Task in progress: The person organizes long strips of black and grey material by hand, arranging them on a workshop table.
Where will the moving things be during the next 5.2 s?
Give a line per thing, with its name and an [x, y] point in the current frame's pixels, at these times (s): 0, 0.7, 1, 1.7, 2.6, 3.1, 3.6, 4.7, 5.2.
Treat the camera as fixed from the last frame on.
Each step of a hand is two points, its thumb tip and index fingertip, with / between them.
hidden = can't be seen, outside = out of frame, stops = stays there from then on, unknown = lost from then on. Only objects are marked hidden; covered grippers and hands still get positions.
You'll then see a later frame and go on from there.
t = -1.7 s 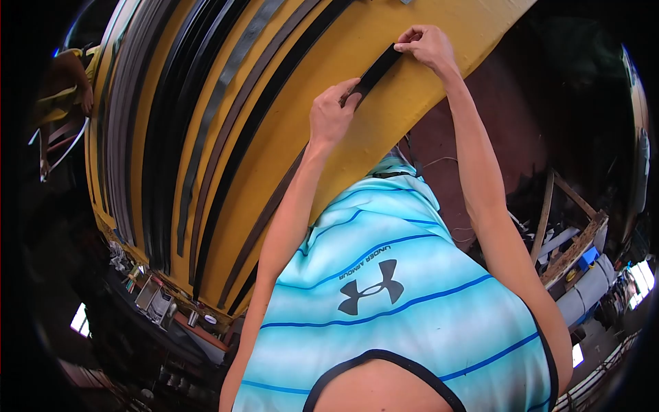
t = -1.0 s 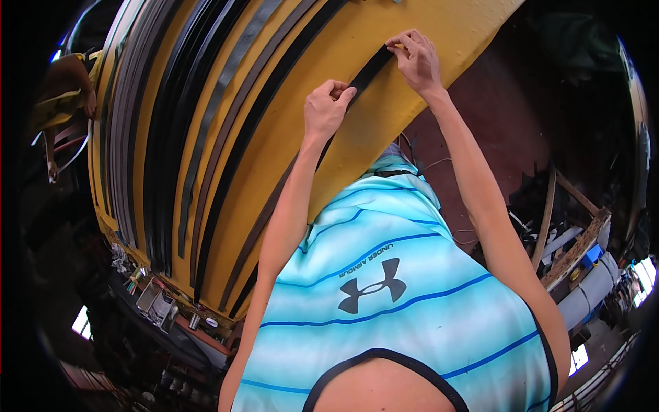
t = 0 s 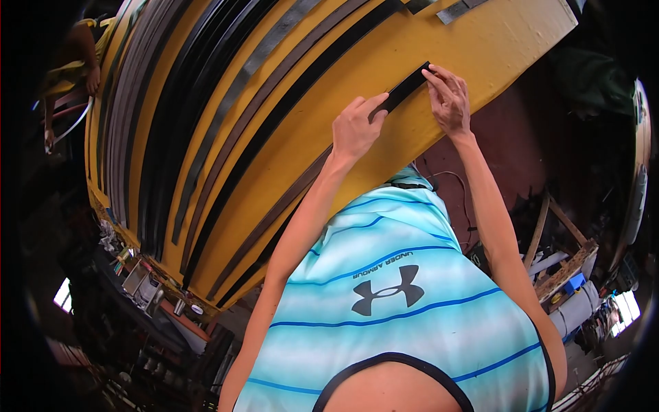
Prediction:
left hand: [385, 114]/[384, 95] [383, 109]/[382, 91] [383, 109]/[381, 92] [380, 107]/[379, 89] [379, 102]/[377, 90] [379, 104]/[377, 91] [378, 103]/[373, 94] [381, 104]/[371, 97] [385, 109]/[372, 100]
right hand: [430, 85]/[424, 71] [425, 82]/[424, 71] [418, 80]/[424, 70] [414, 81]/[423, 70] [408, 80]/[422, 69] [407, 81]/[422, 69] [407, 80]/[423, 70] [420, 84]/[431, 54] [419, 98]/[401, 81]

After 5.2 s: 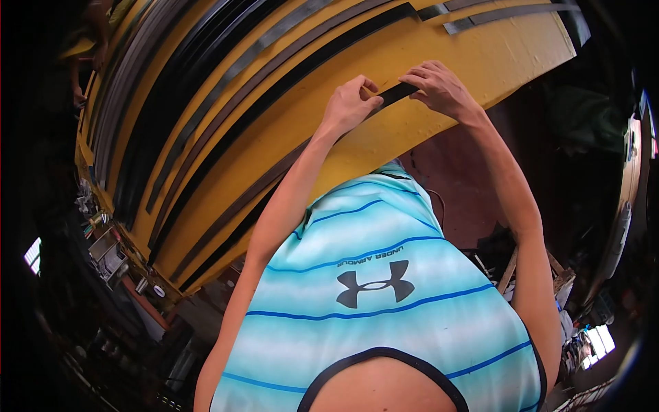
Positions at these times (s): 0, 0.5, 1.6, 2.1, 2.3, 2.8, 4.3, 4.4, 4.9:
long black strip: [389, 97] [375, 116] [367, 109] [365, 110] [366, 111] [372, 111] [364, 110] stops
long brown strip: [263, 182] [247, 206] [251, 200] [255, 198] stops
left hand: [382, 100]/[371, 91] [362, 128]/[348, 123] [355, 116]/[348, 114] [355, 117]/[353, 106] [355, 118]/[354, 107] [360, 124]/[361, 110] [356, 118]/[355, 106] stops
right hand: [415, 97]/[401, 77] [437, 90]/[430, 73] [409, 87]/[408, 80] [400, 92]/[408, 83] [397, 93]/[410, 82] [400, 94]/[413, 85] [393, 90]/[394, 82] [390, 94]/[389, 85] [384, 101]/[384, 90]

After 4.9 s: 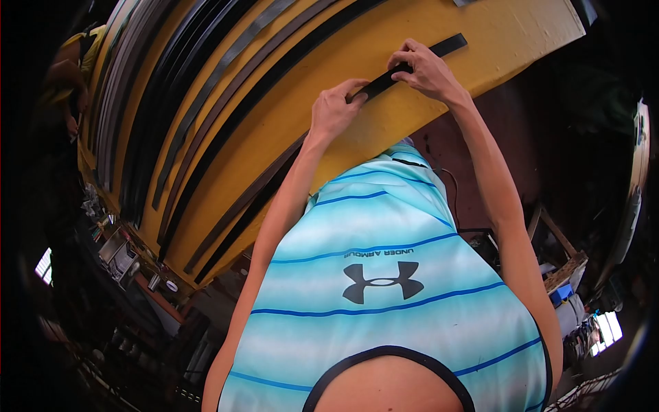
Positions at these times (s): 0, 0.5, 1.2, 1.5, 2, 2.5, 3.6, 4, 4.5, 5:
long black strip: [374, 89] [373, 90] [375, 89] [375, 89] [373, 89] [372, 89] [375, 89] [374, 89] [398, 75] [364, 98]
long brown strip: [263, 180] [263, 178] [264, 177] [265, 175] [264, 180] [264, 180] [267, 176] [263, 179] [274, 168] [235, 214]
left hand: [364, 95]/[364, 82] [366, 97]/[366, 85] [368, 96]/[363, 86] [367, 94]/[361, 86] [366, 93]/[354, 87] [366, 95]/[355, 91] [365, 96]/[353, 90] [364, 96]/[350, 92] [387, 79]/[376, 77] [357, 108]/[345, 111]
right hand: [394, 76]/[393, 65] [396, 77]/[393, 66] [397, 80]/[392, 76] [397, 78]/[391, 75] [391, 79]/[388, 74] [382, 84]/[392, 75] [408, 85]/[397, 56] [415, 75]/[398, 60] [461, 44]/[455, 22] unknown

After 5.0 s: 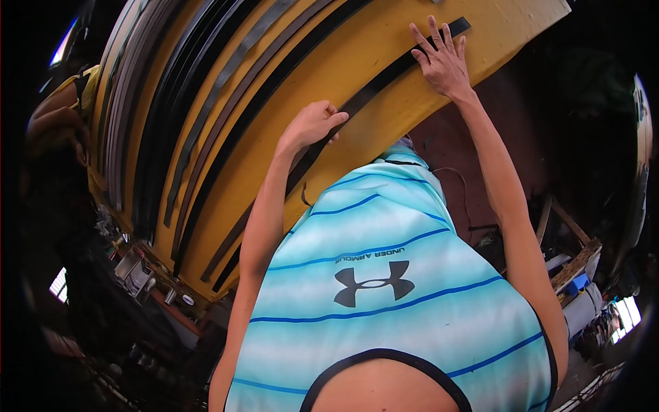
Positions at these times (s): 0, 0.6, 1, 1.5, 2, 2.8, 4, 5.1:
long brown strip: [239, 227] [252, 207] [253, 207] [253, 208] [252, 206] [259, 195] stops

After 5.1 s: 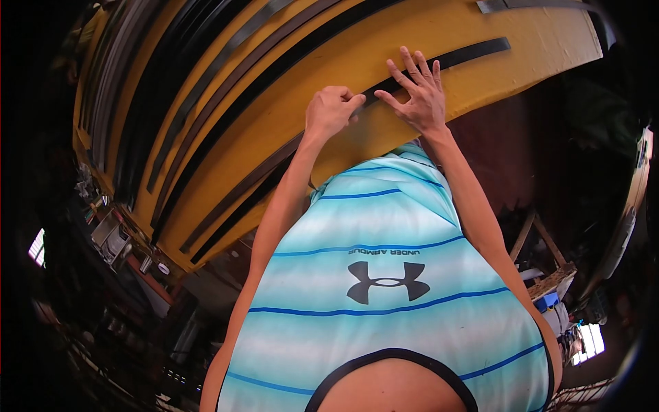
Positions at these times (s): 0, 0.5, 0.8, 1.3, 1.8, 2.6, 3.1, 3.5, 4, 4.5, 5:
long black strip: [370, 96] [370, 94] [371, 94] [372, 94] [373, 96] [377, 97] [389, 93] [356, 114] [351, 117] [343, 115] [344, 117]
long brown strip: [255, 175] [257, 177] [258, 176] [260, 174] [260, 171] [263, 174] [262, 175] [240, 195] [234, 205] [237, 196] [238, 196]
left hand: [363, 98]/[354, 106] [364, 97]/[355, 105] [364, 98]/[353, 106] [365, 98]/[353, 107] [364, 100]/[352, 110] [368, 101]/[357, 111] [383, 98]/[373, 101] [348, 125]/[337, 117] [344, 128]/[327, 127] [335, 119]/[330, 121] [336, 125]/[338, 109]

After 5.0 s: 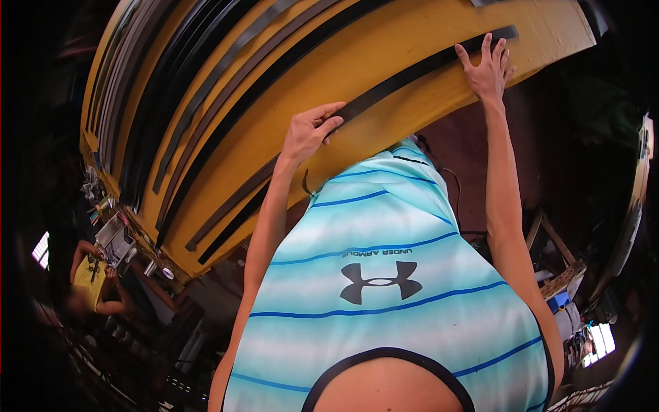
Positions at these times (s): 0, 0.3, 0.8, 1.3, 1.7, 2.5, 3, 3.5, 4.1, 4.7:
left hand: [341, 120]/[342, 105] [347, 116]/[349, 97] [348, 116]/[351, 100] [346, 114]/[347, 100] [349, 113]/[351, 98] [348, 113]/[352, 96] [347, 116]/[352, 102] [351, 115]/[351, 103] stops

